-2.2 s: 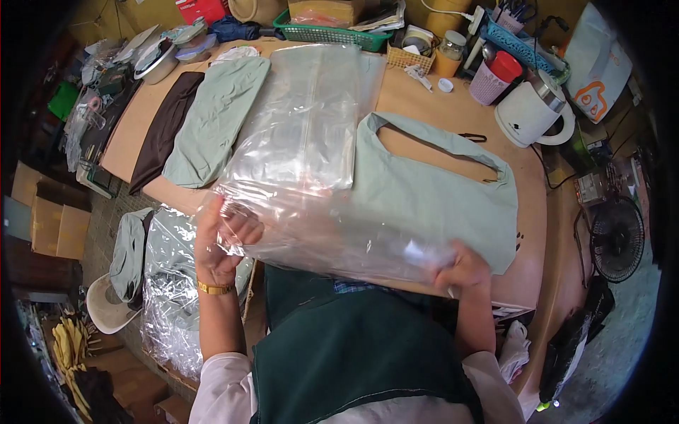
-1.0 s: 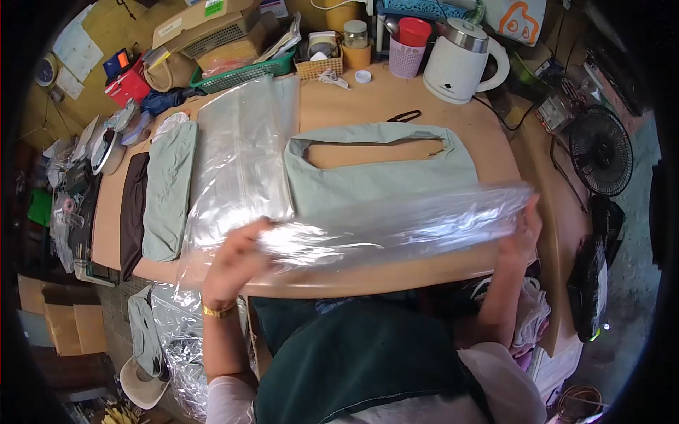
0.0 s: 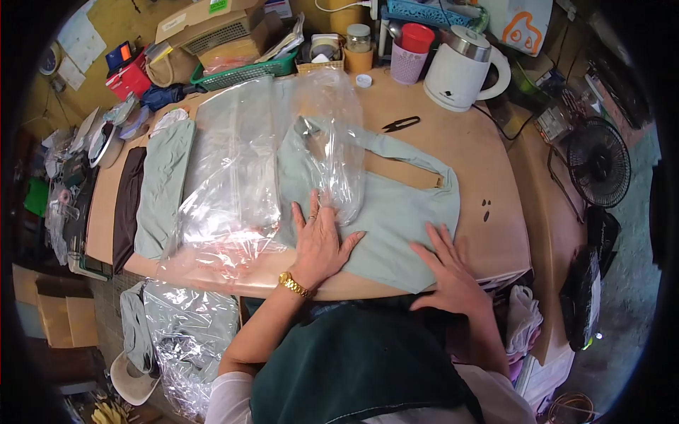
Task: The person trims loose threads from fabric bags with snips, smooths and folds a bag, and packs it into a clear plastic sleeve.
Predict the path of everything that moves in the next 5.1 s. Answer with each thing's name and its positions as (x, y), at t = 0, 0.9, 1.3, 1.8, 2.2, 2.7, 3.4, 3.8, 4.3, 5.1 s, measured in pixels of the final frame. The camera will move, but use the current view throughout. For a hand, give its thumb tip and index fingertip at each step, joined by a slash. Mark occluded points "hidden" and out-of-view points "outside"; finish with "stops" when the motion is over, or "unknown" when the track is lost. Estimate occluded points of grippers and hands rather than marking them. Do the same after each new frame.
light green fabric shoulder bag: (382, 225) (358, 216) (395, 207) (369, 188) (362, 143) (313, 212) (333, 214) (405, 215) (382, 194) (349, 186)
clear plastic sleeve: (331, 148) (236, 204) (225, 187) (342, 156) (359, 144) (300, 231) (359, 240) (411, 226) (385, 216) (360, 205)
left hand: (361, 232)/(329, 201) (162, 252)/(175, 251) (165, 223)/(171, 166) (297, 242)/(379, 208) (303, 267)/(368, 239) (313, 404)/(353, 353) (516, 268)/(506, 254) (343, 295)/(344, 211) (351, 323)/(355, 287) (347, 326)/(337, 302)
right hand: (415, 301)/(413, 247) (332, 220)/(328, 210) (375, 190)/(379, 179) (361, 120)/(339, 118) (382, 100)/(367, 92) (309, 174)/(304, 163) (268, 238)/(252, 208) (361, 244)/(350, 205) (323, 248)/(306, 215) (315, 187)/(310, 160)

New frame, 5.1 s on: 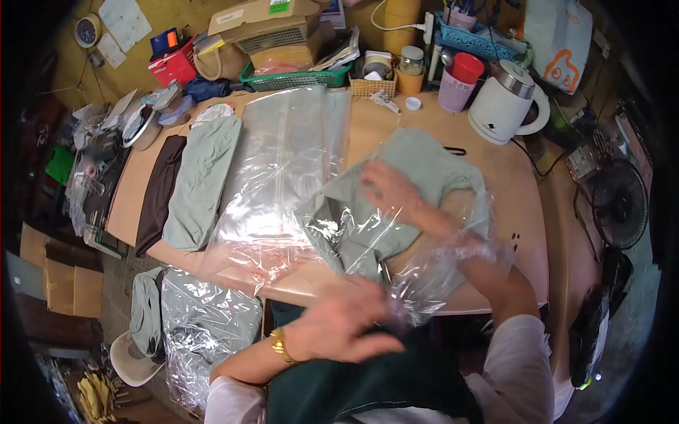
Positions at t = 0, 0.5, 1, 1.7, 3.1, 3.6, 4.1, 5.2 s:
light green fabric shoulder bag: (393, 207) (393, 220) (394, 231) (382, 225) (296, 214) (329, 240) (347, 241) (323, 249)
clear plastic sleeve: (408, 228) (391, 236) (391, 243) (401, 224) (326, 208) (386, 232) (392, 232) (380, 260)
left hand: (391, 340)/(385, 317) (310, 246)/(281, 223) (316, 249)/(287, 228) (328, 263)/(302, 237) (240, 265)/(249, 266) (214, 299)/(219, 313) (331, 226)/(317, 192) (313, 244)/(292, 191)
right hand: (362, 203)/(359, 176) (324, 282)/(305, 238) (317, 279)/(303, 246) (369, 171)/(387, 136) (395, 249)/(397, 225) (538, 246)/(541, 230) (505, 231)/(507, 227) (550, 232)/(565, 197)

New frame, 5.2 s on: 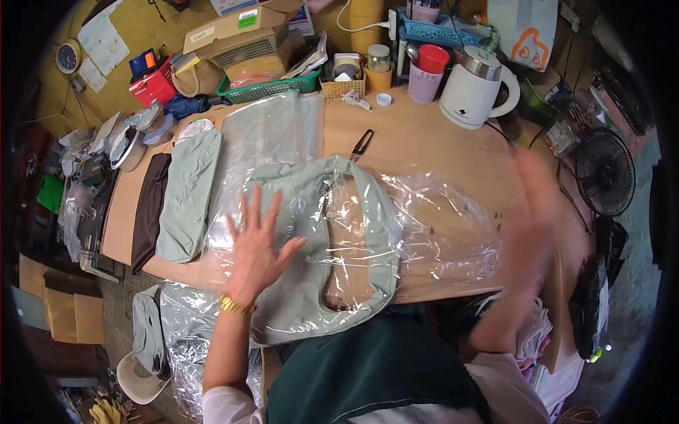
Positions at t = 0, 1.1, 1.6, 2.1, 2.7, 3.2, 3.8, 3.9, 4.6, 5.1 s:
light green fabric shoulder bag: (308, 254) (308, 254) (308, 254) (308, 254) (228, 266) (249, 164) (242, 248) (230, 251) (239, 251) (228, 267)
clear plastic sleeve: (361, 249) (346, 237) (365, 222) (366, 230) (367, 164) (345, 86) (286, 241) (266, 250) (258, 240) (235, 266)
left hand: (295, 241)/(270, 192) (283, 166)/(269, 142) unknown
right hand: (519, 199)/(531, 163) (435, 142)/(442, 149) (361, 220)/(358, 188) (452, 188)/(473, 182) outside outside (386, 216)/(386, 213) (360, 221)/(359, 216) (453, 214)/(452, 201) (454, 198)/(454, 194)

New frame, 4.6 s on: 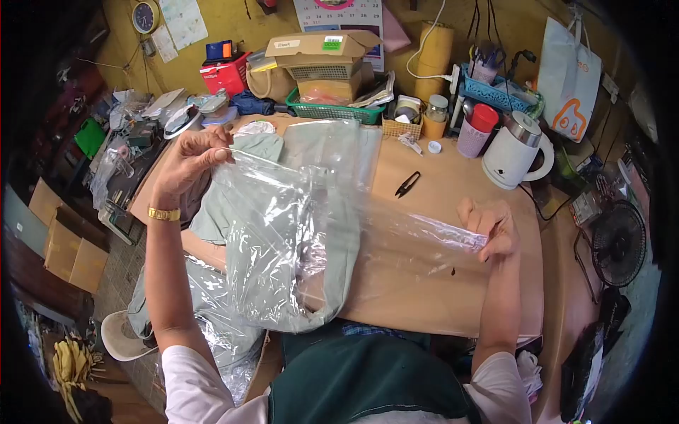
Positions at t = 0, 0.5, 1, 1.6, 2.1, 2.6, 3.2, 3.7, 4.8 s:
light green fabric shoulder bag: (286, 244) (279, 252) (293, 257) (302, 263) (293, 252) stops
clear plastic sleeve: (324, 233) (313, 242) (345, 243) (357, 244) (340, 252) (318, 244) (311, 248) (321, 247) (312, 248)
left hand: (225, 156)/(224, 165) (172, 147)/(190, 155) (234, 198)/(210, 183) (295, 202)/(259, 180) (376, 200)/(373, 148) (380, 232)/(388, 209) (377, 235)/(390, 227) (381, 259)/(374, 257) (382, 249)/(382, 242)
right hand: (478, 251)/(479, 241) (482, 235)/(482, 233) (481, 247)/(486, 237) (483, 209)/(490, 208) (444, 193)/(445, 179) (416, 200)/(418, 197) (410, 208)/(382, 203) (426, 200)/(423, 192) (395, 250)/(402, 247)

